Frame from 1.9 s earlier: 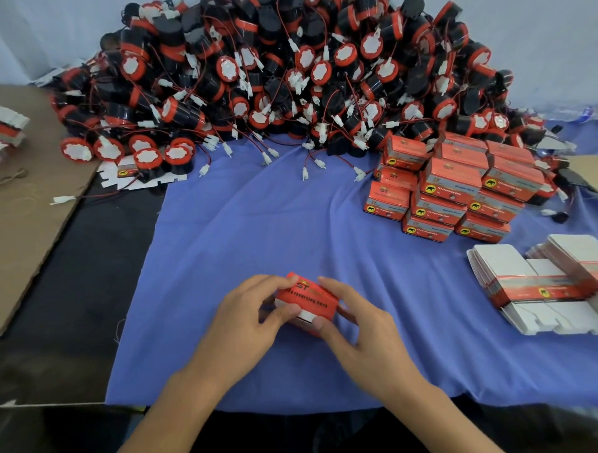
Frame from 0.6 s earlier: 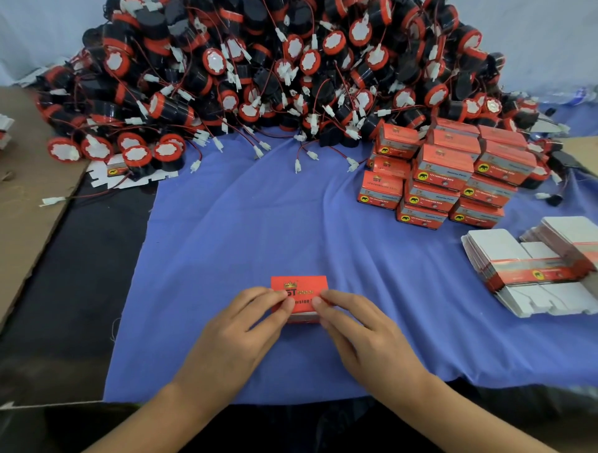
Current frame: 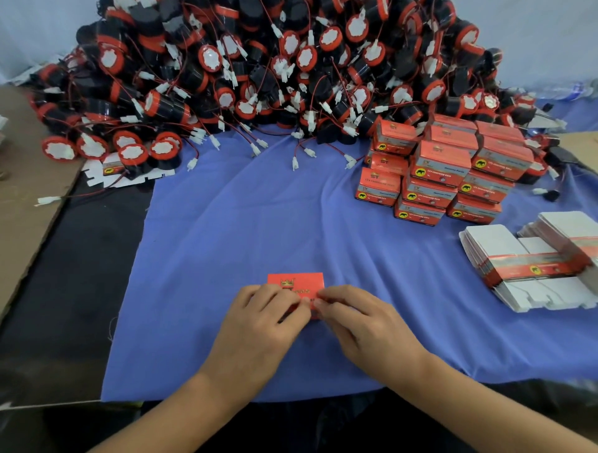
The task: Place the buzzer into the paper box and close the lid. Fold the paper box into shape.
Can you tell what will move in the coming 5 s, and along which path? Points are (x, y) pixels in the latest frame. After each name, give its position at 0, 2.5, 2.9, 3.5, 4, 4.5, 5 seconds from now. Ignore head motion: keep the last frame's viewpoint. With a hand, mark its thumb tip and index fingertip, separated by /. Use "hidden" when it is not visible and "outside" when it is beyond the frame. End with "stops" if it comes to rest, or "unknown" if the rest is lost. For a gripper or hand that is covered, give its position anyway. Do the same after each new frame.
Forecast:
red paper box: (295, 294) (392, 152) stops
red paper box: (525, 266) (554, 263) (578, 269) (482, 257) (339, 281) (312, 258) (317, 274)
left hand: (297, 307)/(300, 304) (514, 288)/(508, 280) (513, 293)/(503, 277) (420, 289)/(421, 236) (288, 311)/(288, 251) (318, 328)/(275, 239) (291, 321)/(292, 256)

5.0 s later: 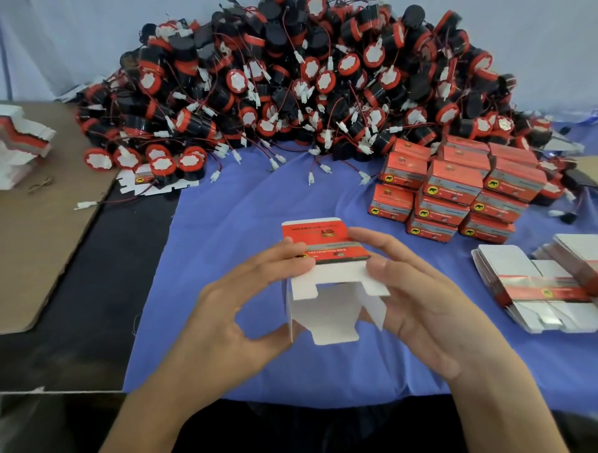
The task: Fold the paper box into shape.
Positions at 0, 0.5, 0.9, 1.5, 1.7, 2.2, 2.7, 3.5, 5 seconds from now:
red paper box: (332, 276) (327, 299) (324, 290) (314, 270) (300, 273) (321, 268) (322, 268) (333, 297) (311, 286)
left hand: (304, 322)/(308, 262) (321, 346)/(317, 253) (317, 300)/(307, 248) (310, 285)/(292, 235) (291, 272)/(267, 222) (316, 285)/(311, 244) (311, 283)/(301, 246) (354, 344)/(319, 275) (313, 313)/(280, 272)
right hand: (366, 262)/(345, 235) (356, 278)/(338, 268) (348, 277)/(326, 261) (349, 282)/(365, 273) (347, 305)/(341, 283) (330, 297)/(354, 246) (327, 305)/(379, 238) (360, 293)/(373, 242) (340, 318)/(331, 287)

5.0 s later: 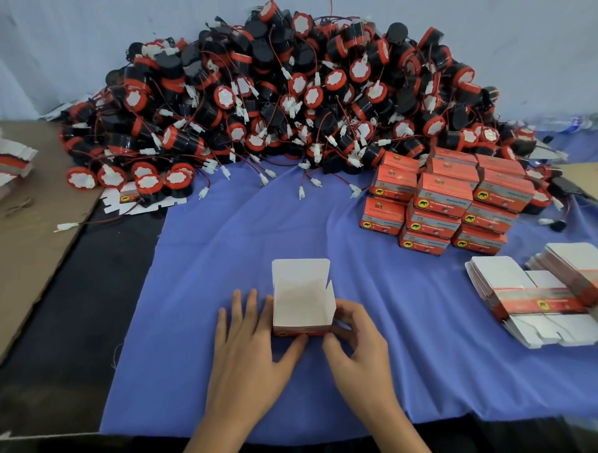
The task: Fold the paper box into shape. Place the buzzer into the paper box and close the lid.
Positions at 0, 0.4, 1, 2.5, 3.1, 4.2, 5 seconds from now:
red paper box: (304, 304) (308, 311) (308, 311) (308, 311) (308, 311) (300, 292) (305, 300)
black and red buzzer with wire: hidden hidden hidden (321, 149) (308, 276) (279, 310) (288, 315)
left hand: (306, 335)/(271, 290) (312, 350)/(271, 286) (301, 193)/(309, 188) (315, 185)/(300, 108) (335, 311)/(312, 264) (287, 331)/(296, 322) (281, 323)/(238, 272)
right hand: (334, 338)/(324, 307) (353, 351)/(329, 314) (319, 204)/(327, 187) (336, 167)/(327, 164) (418, 239)/(398, 236) (282, 293)/(276, 296) (293, 295)/(278, 295)

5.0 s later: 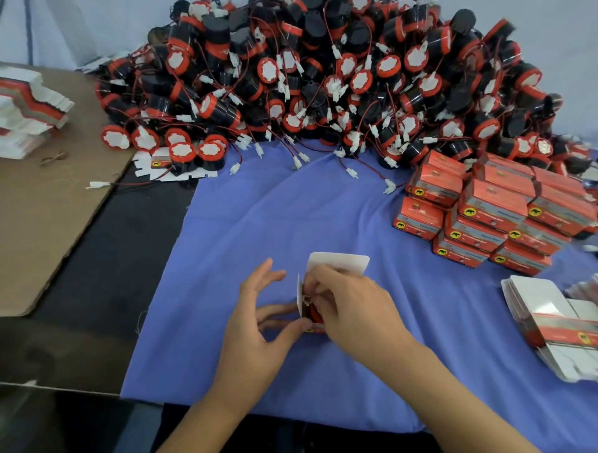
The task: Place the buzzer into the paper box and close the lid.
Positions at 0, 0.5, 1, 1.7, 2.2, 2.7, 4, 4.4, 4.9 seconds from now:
red paper box: (329, 297) (331, 295) (330, 301) (327, 309) (329, 316) (326, 318) (404, 211) (435, 200) (431, 201)
left hand: (310, 319)/(273, 261) (304, 316)/(306, 295) (306, 314)/(315, 304) (322, 329)/(321, 316) (324, 308)/(331, 289) (319, 325)/(316, 320) (384, 214)/(390, 206) (414, 201)/(414, 194) (454, 219)/(451, 215)
right hand: (324, 292)/(308, 290) (322, 306)/(305, 313) (342, 296)/(346, 272) (340, 325)/(336, 289) (351, 315)/(337, 290) (348, 333)/(335, 305) (403, 239)/(433, 215) (407, 219)/(430, 205) (477, 271)/(487, 252)

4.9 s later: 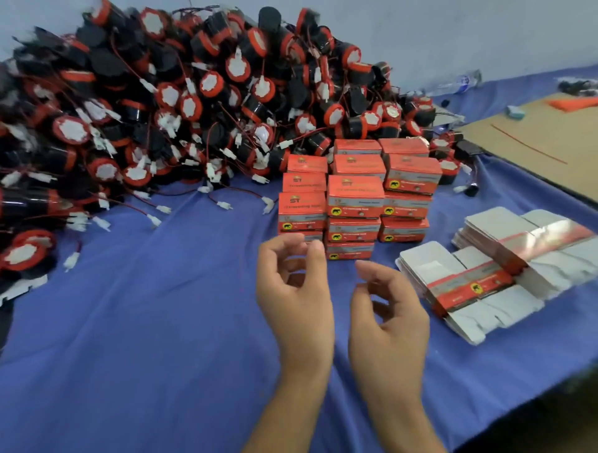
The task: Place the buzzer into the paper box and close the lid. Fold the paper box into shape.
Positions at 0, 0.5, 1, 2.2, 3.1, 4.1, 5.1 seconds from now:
red paper box: (467, 288) (473, 292) (491, 283) (173, 408) outside outside outside
left hand: (312, 241)/(304, 241) (465, 327)/(456, 301) (466, 323)/(457, 288) outside/(114, 410) outside outside outside
right hand: (360, 285)/(358, 264) (477, 330)/(502, 292) (479, 324)/(519, 285) outside/(160, 394) outside outside/(155, 422) outside

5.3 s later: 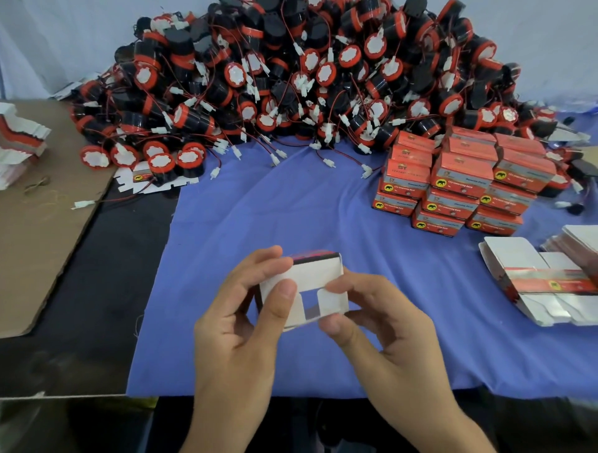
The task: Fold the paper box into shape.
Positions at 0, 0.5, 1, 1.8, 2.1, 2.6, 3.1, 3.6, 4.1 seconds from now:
red paper box: (303, 290) (303, 282) (303, 294) (313, 284) (316, 283) (323, 283) (323, 283) (339, 276) (338, 283)
left hand: (287, 284)/(291, 268) (271, 295)/(311, 275) (292, 320)/(326, 278) (284, 297)/(302, 309) (284, 286)/(306, 293) (309, 283)/(283, 235) (319, 293)/(307, 256) (348, 323)/(313, 252) (344, 338)/(321, 249)
right hand: (327, 311)/(329, 285) (363, 291)/(349, 273) (347, 298)/(347, 278) (332, 314)/(337, 298) (329, 308)/(337, 299) (327, 309)/(350, 260) (325, 308)/(350, 272) (340, 309)/(365, 246) (313, 335)/(352, 231)

